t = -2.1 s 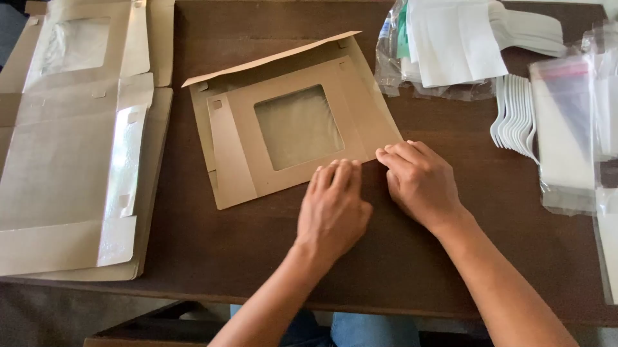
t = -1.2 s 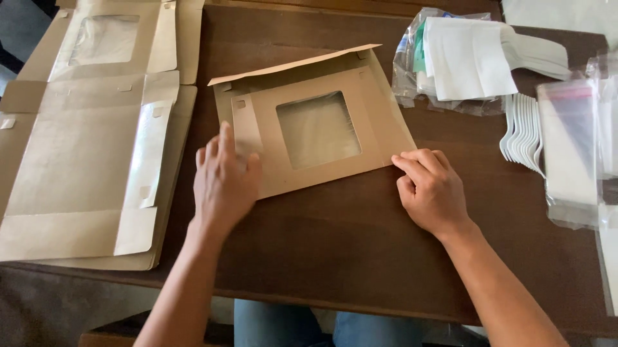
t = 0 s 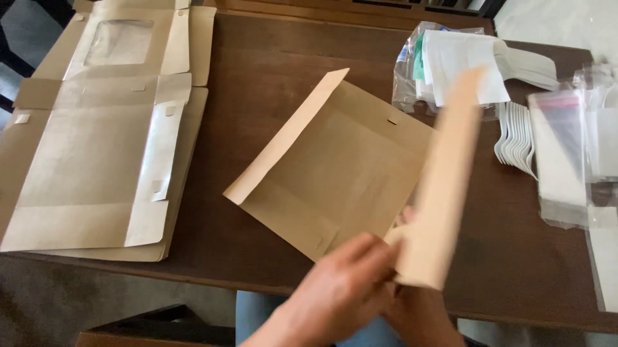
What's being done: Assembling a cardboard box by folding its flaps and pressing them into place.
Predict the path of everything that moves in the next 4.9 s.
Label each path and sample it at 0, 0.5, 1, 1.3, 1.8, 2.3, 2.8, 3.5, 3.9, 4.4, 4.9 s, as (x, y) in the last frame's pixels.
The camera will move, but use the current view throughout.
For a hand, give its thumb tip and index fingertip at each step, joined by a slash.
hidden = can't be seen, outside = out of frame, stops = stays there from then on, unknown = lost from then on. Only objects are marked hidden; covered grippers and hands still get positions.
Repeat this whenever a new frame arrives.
brown cardboard box blank with window: (377, 178) (389, 185) (394, 191) (397, 193) (395, 194) (396, 196) (420, 197) (407, 191) (388, 181) (364, 166) (381, 156)
left hand: (388, 283)/(394, 265) (205, 166)/(161, 134) (171, 159)/(166, 163) (170, 166)/(163, 152) (199, 174)/(170, 152) (285, 203)/(266, 164) (275, 251)/(280, 224) (295, 330)/(282, 257) (292, 326)/(269, 260) (272, 308)/(254, 259) (285, 301)/(271, 236)
right hand: (395, 246)/(399, 221) (438, 267)/(441, 262) (451, 280)/(452, 294) (451, 279)/(457, 273) (450, 279)/(455, 276) (460, 280)/(464, 275) (528, 270)/(533, 267) (519, 255)/(527, 245) (506, 232)/(511, 228) (480, 202)/(484, 197) (490, 198)/(493, 196)

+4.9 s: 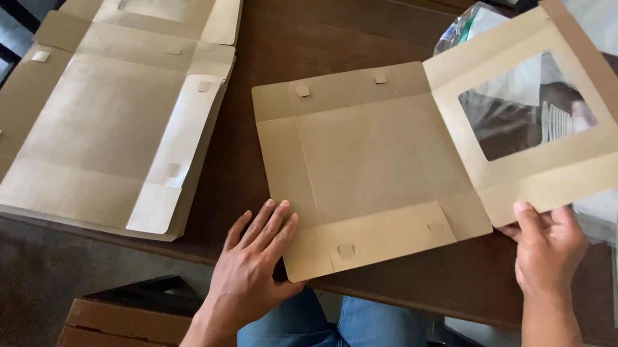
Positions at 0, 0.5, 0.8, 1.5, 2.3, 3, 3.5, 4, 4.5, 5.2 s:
brown cardboard box blank with window: (417, 147) (437, 167) (420, 154) (403, 137) (392, 137) (387, 139) (390, 140) (396, 138) (405, 139) (407, 137)
left hand: (300, 284)/(295, 217) (313, 281)/(311, 227) (299, 287)/(297, 230) (294, 277)/(292, 223) (280, 226)/(285, 207) (264, 223)/(274, 211) (266, 223)/(274, 211) (283, 233)/(275, 211) (307, 227)/(280, 209) (316, 226)/(287, 201)
right hand: (522, 203)/(525, 203) (544, 235)/(549, 231) (533, 212)/(536, 229) (423, 233)/(420, 221) (312, 221)/(310, 190) (324, 240)/(304, 222) (299, 254)/(275, 236) (336, 236)/(316, 224) (359, 224)/(329, 214) (342, 216)/(314, 203)

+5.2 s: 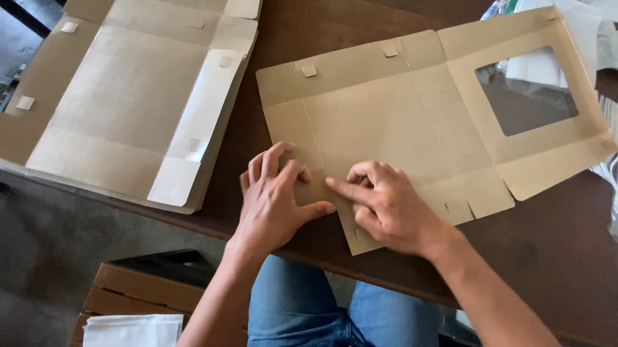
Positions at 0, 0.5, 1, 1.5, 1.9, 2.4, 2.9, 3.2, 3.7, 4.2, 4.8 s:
left hand: (332, 212)/(304, 184) (334, 210)/(302, 187) (317, 216)/(288, 184) (304, 221)/(280, 178) (332, 216)/(293, 143) (330, 217)/(284, 144) (304, 219)/(259, 147) (322, 213)/(276, 144) (333, 206)/(288, 139) (303, 217)/(261, 155) (328, 209)/(283, 145)
right hand: (360, 202)/(331, 187) (317, 180)/(339, 144) (316, 178)/(333, 139) stops

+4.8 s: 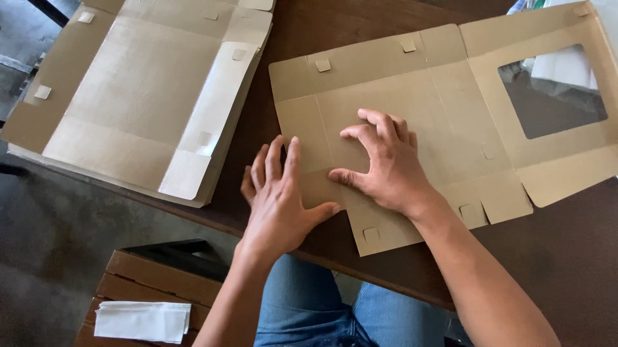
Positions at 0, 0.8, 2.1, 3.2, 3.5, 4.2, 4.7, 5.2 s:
left hand: (339, 207)/(295, 140) (322, 210)/(277, 145) (342, 205)/(298, 137) (330, 206)/(282, 141) (343, 204)/(299, 142) (312, 211)/(263, 151) (313, 210)/(267, 148) (341, 203)/(299, 138)

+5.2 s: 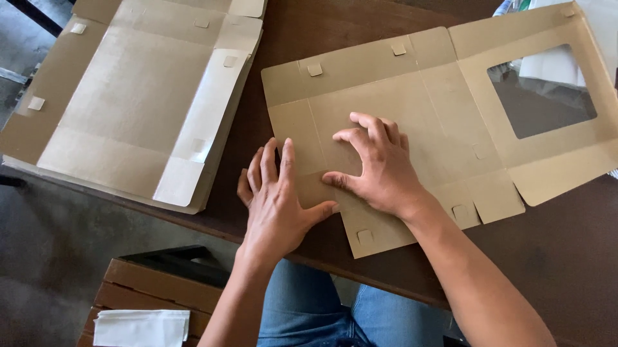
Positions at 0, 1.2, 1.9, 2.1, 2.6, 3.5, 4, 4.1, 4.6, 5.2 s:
left hand: (335, 206)/(291, 142) (309, 212)/(265, 154) (339, 204)/(297, 145) (339, 204)/(296, 147) (325, 209)/(280, 151) (378, 267)/(363, 216) (376, 252)/(363, 218) (374, 245)/(363, 215) (356, 199)/(332, 218) (345, 198)/(373, 180)
right hand: (323, 180)/(337, 141) (325, 176)/(338, 140) (326, 176)/(338, 139) (325, 177)/(338, 139) (325, 176)/(339, 140) (326, 175)/(341, 141) (410, 131)/(404, 118) (445, 115)/(441, 106) (487, 166)/(465, 147) (434, 161)/(448, 149)

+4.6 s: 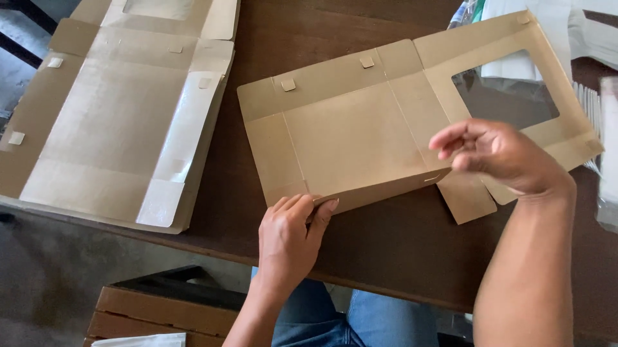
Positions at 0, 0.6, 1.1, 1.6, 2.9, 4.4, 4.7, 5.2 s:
brown cardboard box blank with window: (409, 130) (409, 129) (405, 128) (404, 129) (405, 126) (404, 127) (401, 125) (395, 118)
left hand: (332, 204)/(312, 225) (324, 204)/(348, 185) (325, 192)/(339, 186) (326, 193)/(338, 187) (376, 174)/(385, 153) (375, 168)/(388, 167) (373, 165)/(384, 160) (351, 168)/(345, 112)
right hand: (453, 162)/(434, 145) (407, 161)/(420, 149) (436, 162)/(428, 157) (424, 200)/(402, 184) (350, 234)/(335, 205) (349, 236)/(338, 207) (330, 239)/(313, 214) (339, 239)/(319, 212)

